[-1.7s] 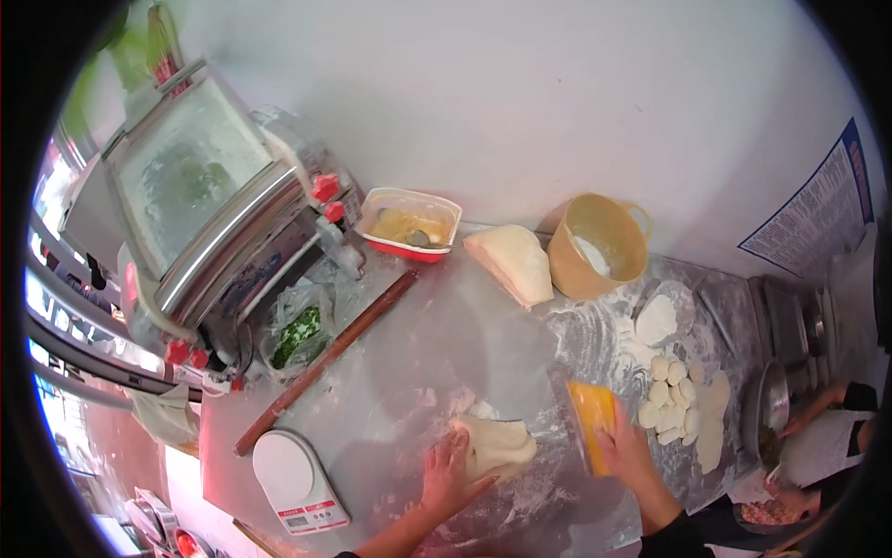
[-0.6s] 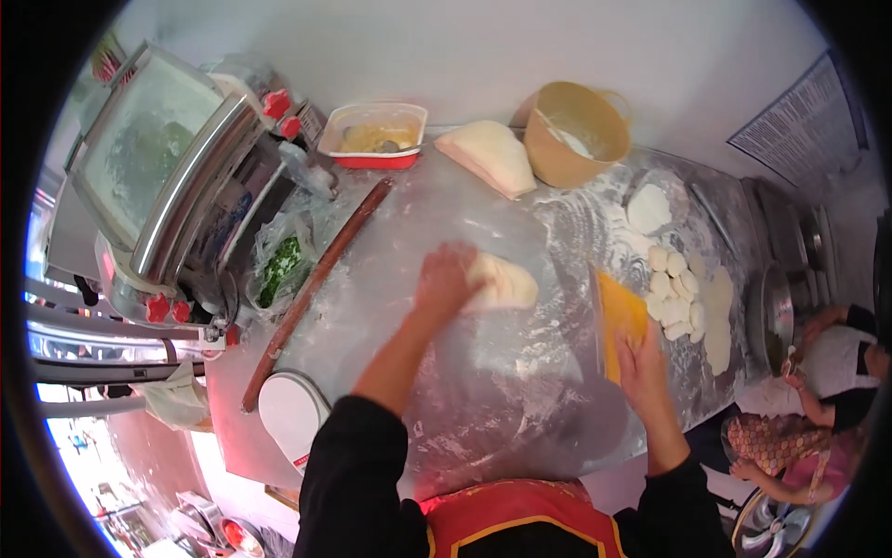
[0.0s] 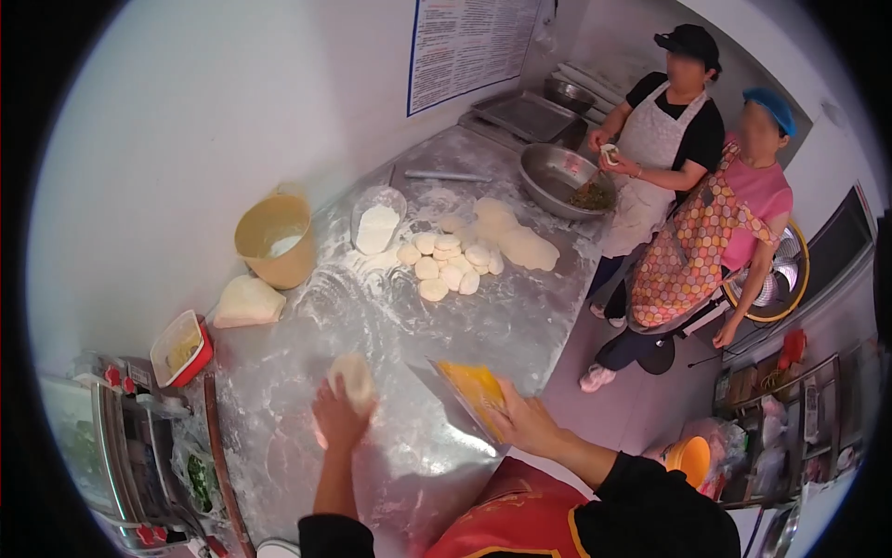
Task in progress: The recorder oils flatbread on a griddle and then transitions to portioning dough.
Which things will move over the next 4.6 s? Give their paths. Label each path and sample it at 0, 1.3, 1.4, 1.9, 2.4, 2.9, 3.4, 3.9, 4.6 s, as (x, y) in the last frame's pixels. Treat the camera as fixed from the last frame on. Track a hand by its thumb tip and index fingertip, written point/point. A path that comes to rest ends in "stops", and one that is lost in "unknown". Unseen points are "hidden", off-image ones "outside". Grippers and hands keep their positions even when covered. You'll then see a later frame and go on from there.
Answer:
yellow dough scraper: (468, 395) (471, 398) (465, 402) (392, 451) (379, 478) (382, 479) (384, 486) (387, 496) (406, 523)
long piece of dough: (351, 386) (373, 470) (386, 474) (347, 463) (353, 493) stops
left hand: (369, 403)/(335, 378) (404, 455)/(358, 454) (428, 462)/(384, 458) (369, 480)/(333, 473) (358, 541)/(329, 547) outside outside outside (380, 546)/(351, 551)
right hand: (487, 412)/(491, 379) (482, 400)/(475, 378) (479, 404)/(471, 382) (414, 453)/(389, 418) (389, 477)/(352, 444) (395, 478)/(356, 447) (397, 483)/(357, 455) (400, 495)/(360, 470) (424, 510)/(399, 508)

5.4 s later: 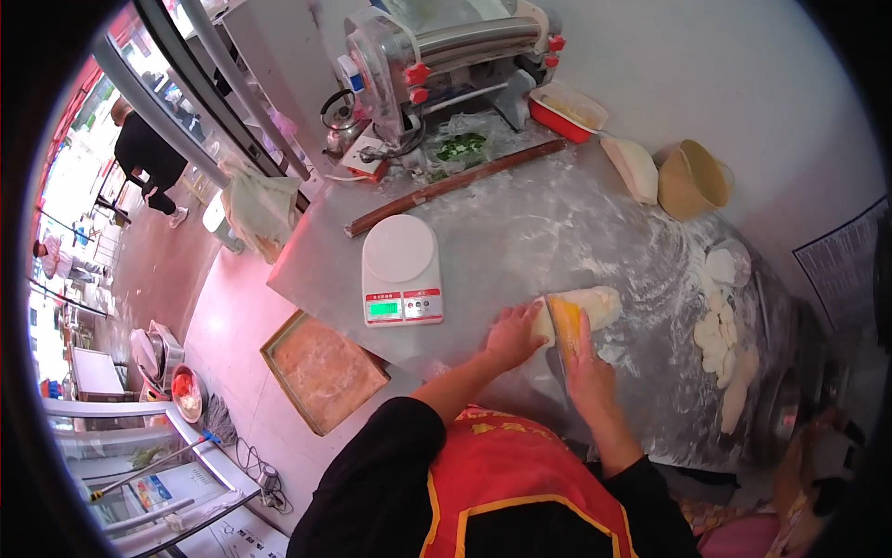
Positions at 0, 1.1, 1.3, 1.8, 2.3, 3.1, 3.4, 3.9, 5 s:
yellow dough scraper: (563, 332) (604, 321) (609, 348) (587, 360) (555, 351) (553, 332) (564, 333) (600, 348) (574, 363)
left hand: (544, 340)/(536, 301) (536, 318)/(530, 291) (573, 318)/(562, 286) (547, 337)/(542, 324) (536, 334)/(531, 322) (427, 257)/(414, 242) (452, 265)/(443, 239) (521, 357)/(522, 341) (547, 323)/(547, 316)
right hand: (571, 357)/(588, 312) (607, 338)/(632, 296) (620, 360)/(650, 322) (592, 378)/(619, 335) (558, 358)/(578, 316) (558, 345)/(574, 301) (570, 347)/(588, 304) (614, 364)/(644, 326) (578, 374)/(608, 330)

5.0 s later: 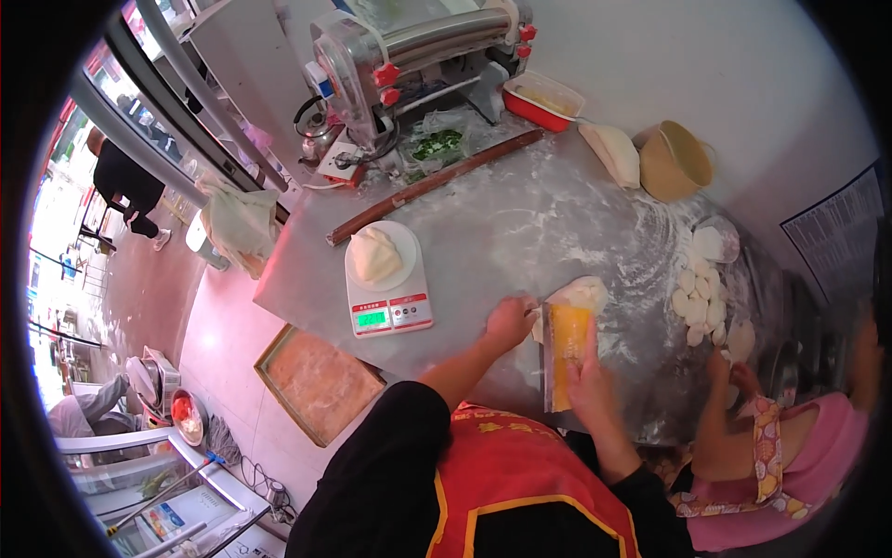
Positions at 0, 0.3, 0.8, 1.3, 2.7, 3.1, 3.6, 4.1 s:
yellow dough scraper: (567, 354) (548, 339) (549, 337) (565, 338) (608, 368) (589, 348) (565, 354) (542, 358)
rounded dough portion: (374, 254) (374, 254) (388, 255) (396, 254) (370, 253) (504, 231) (515, 198) (515, 198)
left hand: (536, 315)/(535, 308) (526, 311)/(521, 309) (396, 254)/(394, 246) (393, 244)/(387, 228) (395, 247)/(370, 223) (502, 233)/(499, 208) (535, 315)/(529, 307) (519, 293)/(514, 289)
right hand: (572, 365)/(598, 319) (550, 350)/(573, 305) (553, 348)/(575, 303) (574, 354)/(596, 308) (614, 383)/(644, 348) (597, 373)/(628, 333) (571, 367)/(603, 325) (551, 377)/(575, 333)

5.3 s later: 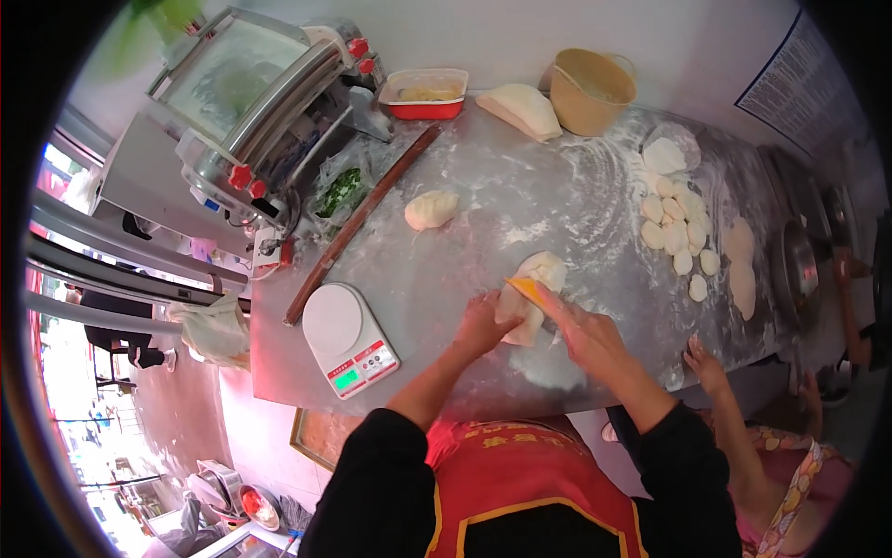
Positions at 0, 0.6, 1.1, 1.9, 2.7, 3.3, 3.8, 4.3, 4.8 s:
yellow dough scraper: (528, 292) (513, 285) (526, 295) (399, 338) (321, 337) (451, 333) (488, 336) (484, 339) (449, 349)
squarish dough portion: hidden (451, 317) (334, 320) (333, 320) (328, 302) (331, 312) stops
small dough scrap: hidden hidden hidden hidden hidden (346, 339) (426, 340) (445, 334) (430, 337)
left hand: (516, 319)/(497, 292) (446, 316)/(427, 304) (323, 343)/(317, 342) (310, 351)/(306, 347) (342, 342)/(328, 336) (364, 345)/(358, 341) (436, 349)/(430, 332) (448, 350)/(443, 332) (439, 341)/(429, 331)
right hand: (571, 328)/(548, 284) (534, 304)/(520, 261) (537, 302)/(527, 256) (412, 332)/(389, 280) (358, 338)/(316, 317) (470, 339)/(449, 286) (506, 340)/(495, 288) (503, 347)/(490, 295) (483, 364)/(458, 321)

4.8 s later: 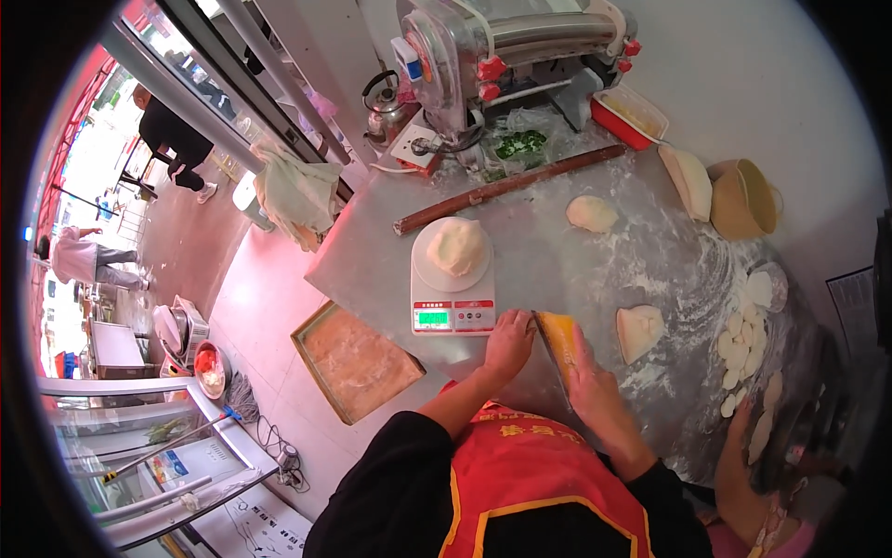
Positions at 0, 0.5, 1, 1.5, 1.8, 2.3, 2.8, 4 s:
yellow dough scraper: (556, 346) (560, 333) (555, 329) (566, 333) (597, 360) (682, 367) (661, 331) (639, 330)
squarish dough portion: (456, 247) (454, 241) (453, 236) (485, 232) (564, 261) (553, 244) stops
left hand: (531, 330)/(528, 316) (477, 243)/(480, 233) (498, 237)/(482, 215) (506, 208)/(488, 209) (559, 231)/(543, 234) (593, 296)/(590, 273) (629, 337)/(619, 308) (541, 330)/(540, 308)
right hand: (574, 374)/(582, 327) (553, 357)/(566, 317) (554, 359)/(558, 346) (568, 363)/(571, 343) (594, 372)/(607, 344) (680, 384)/(713, 355) (671, 366)/(684, 325) (652, 349)/(673, 305)

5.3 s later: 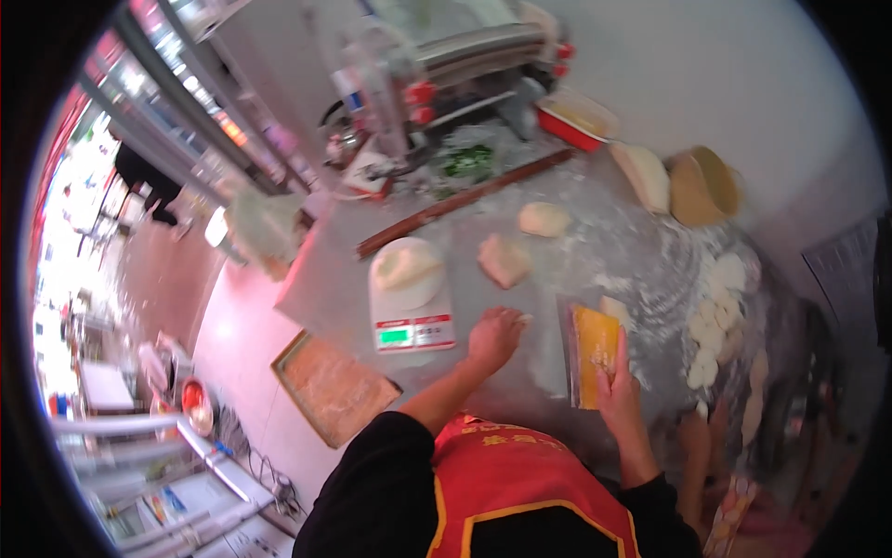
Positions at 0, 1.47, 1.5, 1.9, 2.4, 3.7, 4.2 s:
yellow dough scraper: (591, 354) (687, 299) (681, 298) (610, 276) (317, 269) (350, 272) (350, 272)
long piece of dough: (615, 312) (628, 178) stops
oblong dough portion: (406, 268) (406, 268) (406, 268) (406, 268) (406, 268) (643, 322) (534, 522)
left hand: (519, 323)/(517, 315) (600, 184)/(590, 179) (602, 189)/(592, 182) (542, 328)/(541, 319) (312, 321)/(318, 312) (508, 356)/(512, 336) (509, 351)/(515, 333)
right hand: (604, 373)/(627, 332) (675, 338)/(695, 320) (674, 335)/(691, 317) (617, 297)/(612, 283) (448, 291)/(454, 262) (640, 333)/(636, 319) (690, 425)/(690, 415)

